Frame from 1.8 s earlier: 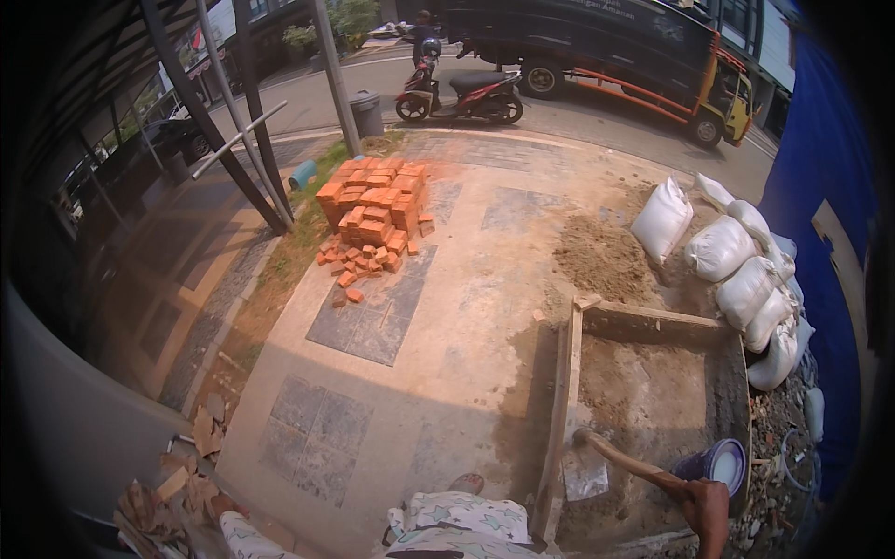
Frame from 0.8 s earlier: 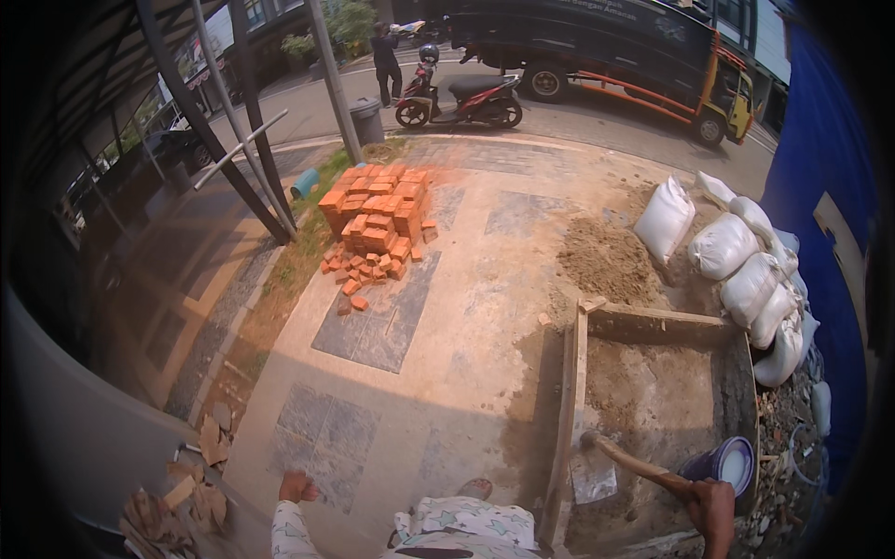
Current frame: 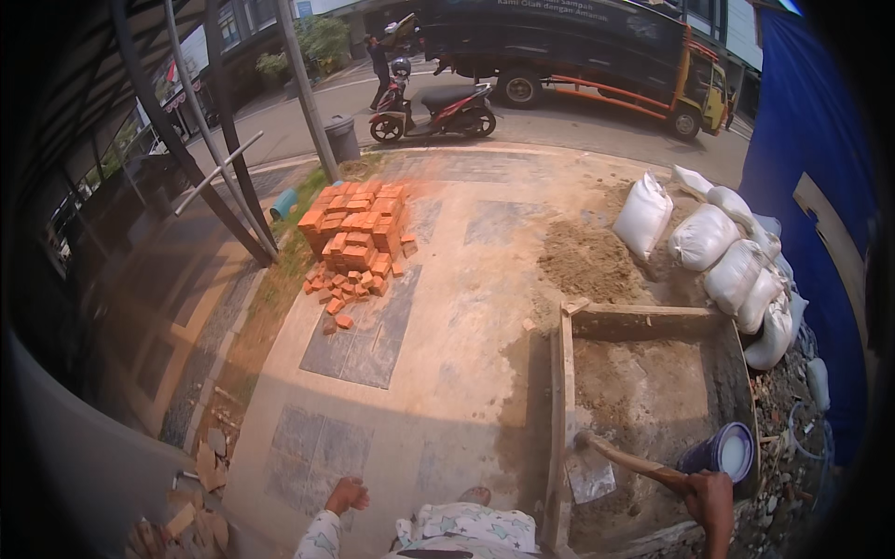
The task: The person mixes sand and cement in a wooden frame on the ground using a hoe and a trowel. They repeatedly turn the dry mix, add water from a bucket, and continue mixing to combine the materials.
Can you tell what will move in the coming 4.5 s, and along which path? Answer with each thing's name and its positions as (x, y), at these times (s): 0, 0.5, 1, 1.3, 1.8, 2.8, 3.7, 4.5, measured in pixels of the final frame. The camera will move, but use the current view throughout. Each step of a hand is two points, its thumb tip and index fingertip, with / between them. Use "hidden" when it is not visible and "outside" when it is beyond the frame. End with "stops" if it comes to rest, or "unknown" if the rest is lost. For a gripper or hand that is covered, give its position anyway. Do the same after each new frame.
wooden-handled hoe: (632, 463) (632, 462) (640, 461) (646, 464) (667, 475) (622, 495) (591, 507) (589, 508)
left hand: (364, 490)/(361, 483) (373, 482)/(370, 475) (396, 465)/(396, 458) (444, 449)/(443, 442) (600, 455)/(577, 473) (621, 504)/(618, 502) (563, 542)/(561, 538) (567, 532)/(564, 530)
right hand: (690, 492)/(690, 487) (687, 494)/(687, 489) (683, 502)/(678, 487) (684, 508)/(674, 489) (677, 507)/(674, 491) outside outside (524, 558)/(540, 550)

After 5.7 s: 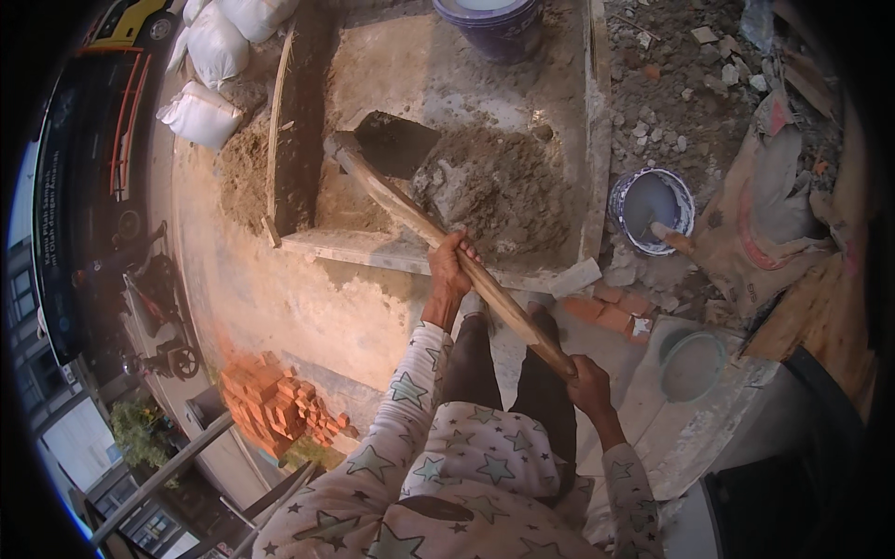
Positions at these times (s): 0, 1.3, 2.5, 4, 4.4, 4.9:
wooden-handled hoe: (434, 235) (441, 266) (437, 272) (408, 287) (372, 293) (375, 270)
metal trowel with wooden handle: (664, 233) (658, 216) (748, 264) hidden hidden hidden
left hand: (464, 229)/(461, 236) (462, 268)/(458, 272) (449, 302)/(442, 297) (457, 339)/(432, 313) (420, 333)/(393, 315) (420, 296)/(407, 282)
right hand: (572, 377)/(573, 361) (687, 241)/(686, 235) (721, 288)/(719, 291) (586, 225)/(587, 226) (574, 243)/(575, 244) (569, 265)/(569, 267)

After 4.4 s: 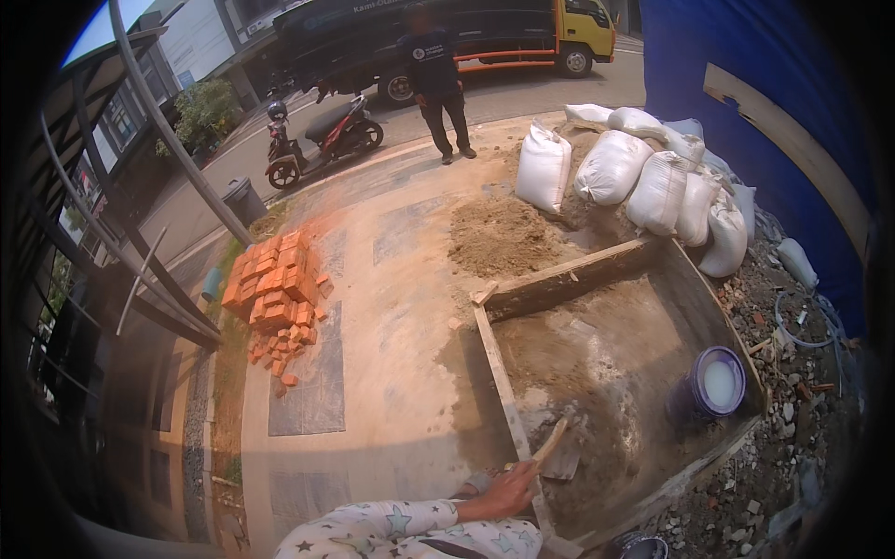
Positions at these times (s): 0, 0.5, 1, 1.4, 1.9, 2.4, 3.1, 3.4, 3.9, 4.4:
wooden-handled hoe: (547, 447) (554, 438) (558, 437) (556, 438) (558, 441) (555, 452) (559, 447) (561, 448) stops
left hand: (533, 490)/(539, 468) (554, 477)/(556, 463) (554, 484)/(555, 471) (551, 474)/(556, 463) (546, 469)/(551, 458) (524, 472)/(531, 457) (527, 463)/(525, 455) (526, 464)/(525, 455) (528, 462)/(528, 454) (530, 453)/(531, 449)
right hand: (592, 532)/(591, 533) (577, 537)/(575, 538) (556, 554)/(554, 555) (545, 554)/(543, 555) outside outside (623, 558)/outside outside outside outside

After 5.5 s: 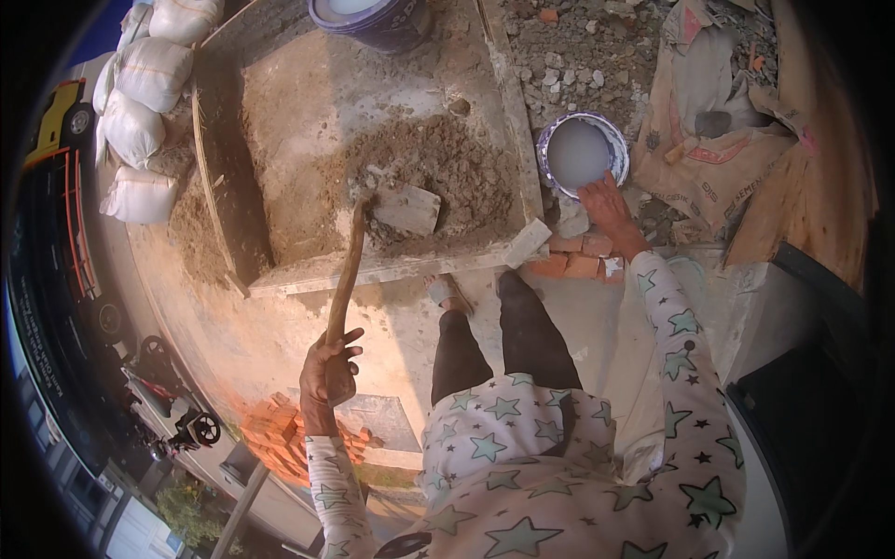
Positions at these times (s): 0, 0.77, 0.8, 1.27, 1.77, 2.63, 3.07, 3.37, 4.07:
wooden-handled hoe: (347, 277) (347, 304) (347, 306) (354, 310) (358, 317) (361, 313) (363, 307) (362, 302) (370, 293)
small purple water bucket: (582, 155) (552, 176) (546, 184) (480, 233) (454, 239) (459, 249) (525, 224) (584, 165) (586, 156)
left hand: (341, 344)/(345, 324) (361, 352)/(360, 331) (362, 353)/(361, 332) (377, 361)/(371, 337) (388, 385)/(376, 350) (391, 392)/(378, 357) (388, 381)/(378, 350) (385, 377)/(376, 347) (388, 361)/(383, 340)
right hand: (590, 200)/(586, 195) (587, 206)/(581, 205) (582, 211)/(577, 210) (504, 253)/(510, 254) (465, 253)/(470, 252) (477, 270)/(479, 270) (556, 240)/(547, 237) (607, 192)/(600, 186) (583, 199)/(579, 192)

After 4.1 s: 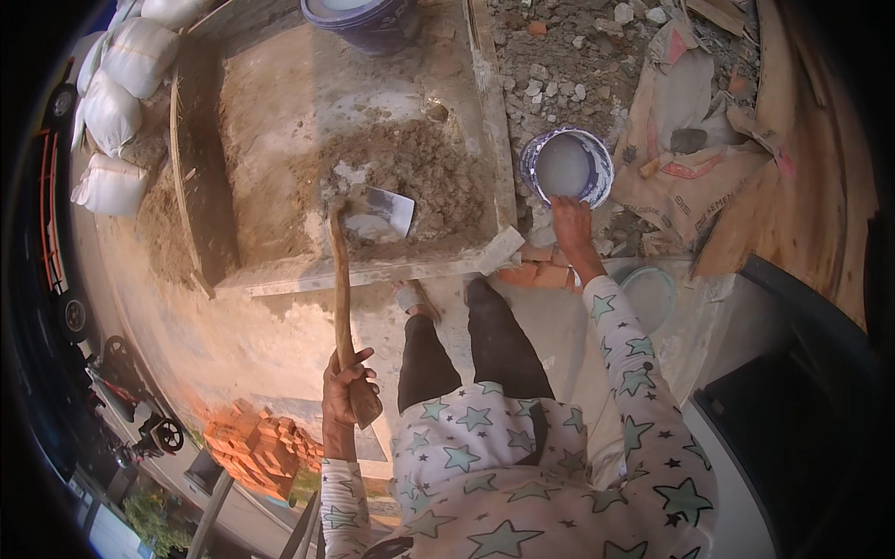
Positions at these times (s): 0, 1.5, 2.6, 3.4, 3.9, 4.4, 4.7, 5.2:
wooden-handled hoe: (343, 293) (385, 234) (394, 272) (340, 203) (339, 205) (370, 250) (373, 252) (391, 267)
left hand: (360, 365)/(354, 343) (412, 249)/(410, 253) (428, 269)/(426, 272) (345, 189)/(345, 190) (354, 197)/(355, 203) (388, 241)/(389, 244) (390, 241)/(390, 245) (433, 272)/(431, 277)
right hand: (559, 209)/(556, 202) (439, 345)/(445, 326) (525, 358)/(526, 347) (438, 298)/(437, 282) (377, 291)/(383, 277) (419, 363)/(428, 348) (449, 372)/(454, 354) (523, 371)/(523, 359)

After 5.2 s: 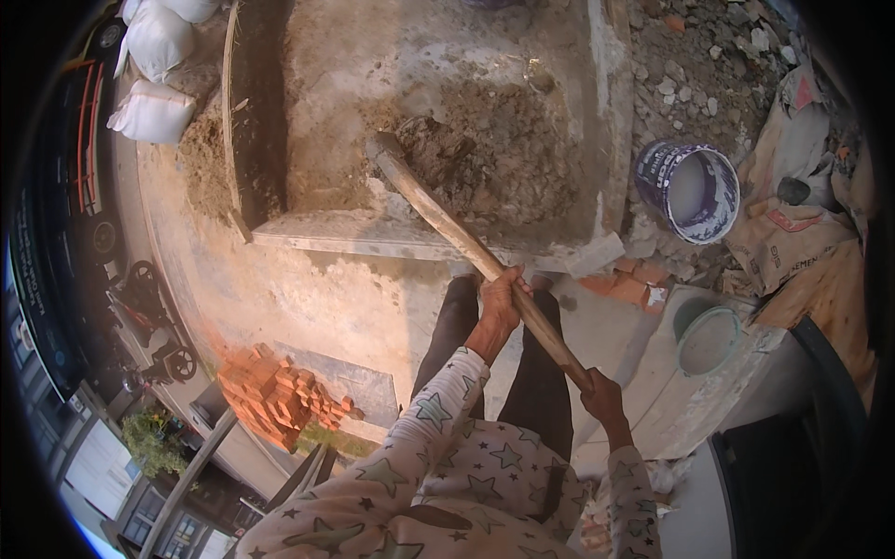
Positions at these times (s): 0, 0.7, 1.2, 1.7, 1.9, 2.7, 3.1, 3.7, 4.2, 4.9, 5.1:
wooden-handled hoe: (468, 247) (484, 241) (468, 200) (489, 242) (486, 254) (458, 148) (464, 168) (492, 242) (475, 200) (541, 132) (540, 165)
left hand: (520, 265)/(515, 270) (517, 246)/(513, 250) (493, 201)/(489, 203) (506, 232)/(501, 238) (504, 243)/(500, 248) (477, 140)/(476, 143) (477, 154)/(473, 159) (517, 252)/(511, 253) (526, 229)/(520, 233) (556, 133)/(549, 135) (558, 164)/(550, 169)
right hand: (586, 390)/(588, 378) (586, 385)/(589, 371) (548, 361)/(552, 342) (523, 403)/(532, 385) (538, 420)/(548, 400) (535, 297)/(541, 280) (484, 307)/(496, 294) (551, 407)/(561, 390) (569, 358)/(574, 348) (534, 263)/(539, 252) (519, 297)/(527, 288)

